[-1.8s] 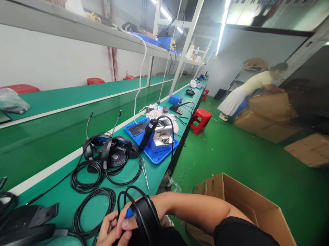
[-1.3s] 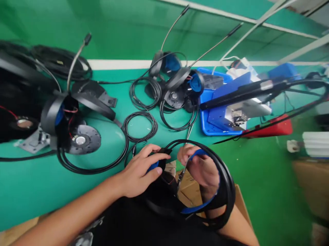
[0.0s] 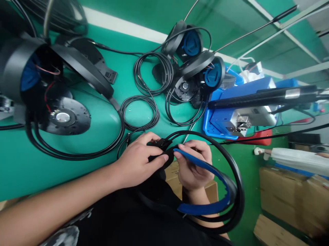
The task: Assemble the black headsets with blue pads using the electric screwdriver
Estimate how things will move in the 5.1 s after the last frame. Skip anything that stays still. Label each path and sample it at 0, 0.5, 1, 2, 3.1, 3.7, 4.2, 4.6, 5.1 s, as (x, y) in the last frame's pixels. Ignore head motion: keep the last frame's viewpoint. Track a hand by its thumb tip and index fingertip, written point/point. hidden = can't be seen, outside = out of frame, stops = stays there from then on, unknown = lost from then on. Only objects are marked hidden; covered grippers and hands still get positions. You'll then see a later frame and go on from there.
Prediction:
black headset with blue padded headband: (180, 181) (178, 175) (175, 179) (174, 183) (191, 203) (191, 208) (190, 209) (192, 198) (178, 182)
left hand: (166, 156)/(161, 165) (166, 154)/(164, 162) (169, 159)/(156, 168) (165, 159)/(156, 169) (165, 179)/(161, 178) (155, 187)/(162, 185) (155, 183)/(162, 182) (161, 166)/(155, 173) (161, 158)/(152, 168)
right hand: (176, 154)/(180, 146) (173, 151)/(173, 148) (166, 162)/(162, 154) (171, 159)/(168, 156) (174, 180)/(163, 175) (171, 185)/(159, 182) (179, 181)/(168, 180) unknown

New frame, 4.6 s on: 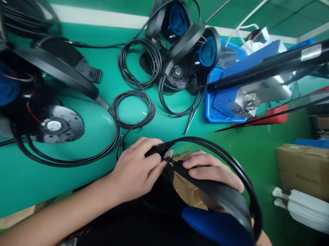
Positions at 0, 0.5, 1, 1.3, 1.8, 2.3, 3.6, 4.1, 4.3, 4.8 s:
black headset with blue padded headband: (198, 191) (182, 176) (176, 152) (177, 152) (187, 163) (188, 136) hidden (147, 110) (146, 111) (141, 115)
left hand: (162, 162)/(157, 170) (160, 154)/(153, 165) (151, 139)/(137, 159) (130, 131)/(132, 142) (46, 151)/(70, 146) (104, 189)/(120, 195) unknown

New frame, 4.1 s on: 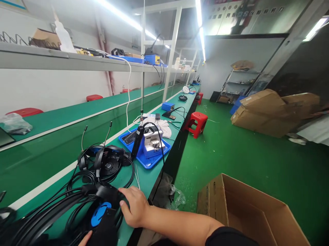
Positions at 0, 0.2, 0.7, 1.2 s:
black headset with blue padded headband: (95, 208) (94, 210) (92, 216) (77, 226)
right hand: (120, 207)/(118, 193) (121, 205)/(118, 194) (125, 204)/(121, 192) (88, 206)/(84, 180)

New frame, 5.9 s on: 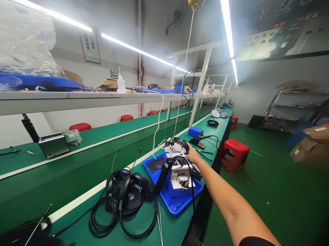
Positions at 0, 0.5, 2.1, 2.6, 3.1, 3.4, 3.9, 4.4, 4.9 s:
black headset with open blue earcups: (135, 197) (135, 197) hidden hidden outside outside outside outside outside
right hand: (183, 152)/(185, 148) (191, 148)/(193, 145) unknown

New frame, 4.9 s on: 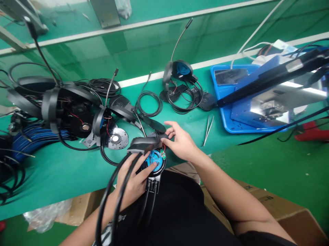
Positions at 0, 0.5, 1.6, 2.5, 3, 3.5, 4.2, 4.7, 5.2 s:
black headset with open blue earcups: (143, 167) (164, 162) (173, 167) (174, 168) (175, 170) (180, 170) (181, 168) (180, 170) (176, 169)
left hand: (140, 170)/(156, 164) (153, 168)/(163, 162) (155, 174)/(164, 168) (165, 181)/(169, 175) (166, 183)/(171, 182) (167, 180)/(172, 183) (169, 182)/(172, 184) (169, 181)/(173, 184) (166, 184)/(172, 182)
right hand: (164, 139)/(164, 124) (193, 137)/(181, 128) (179, 140)/(179, 141) unknown

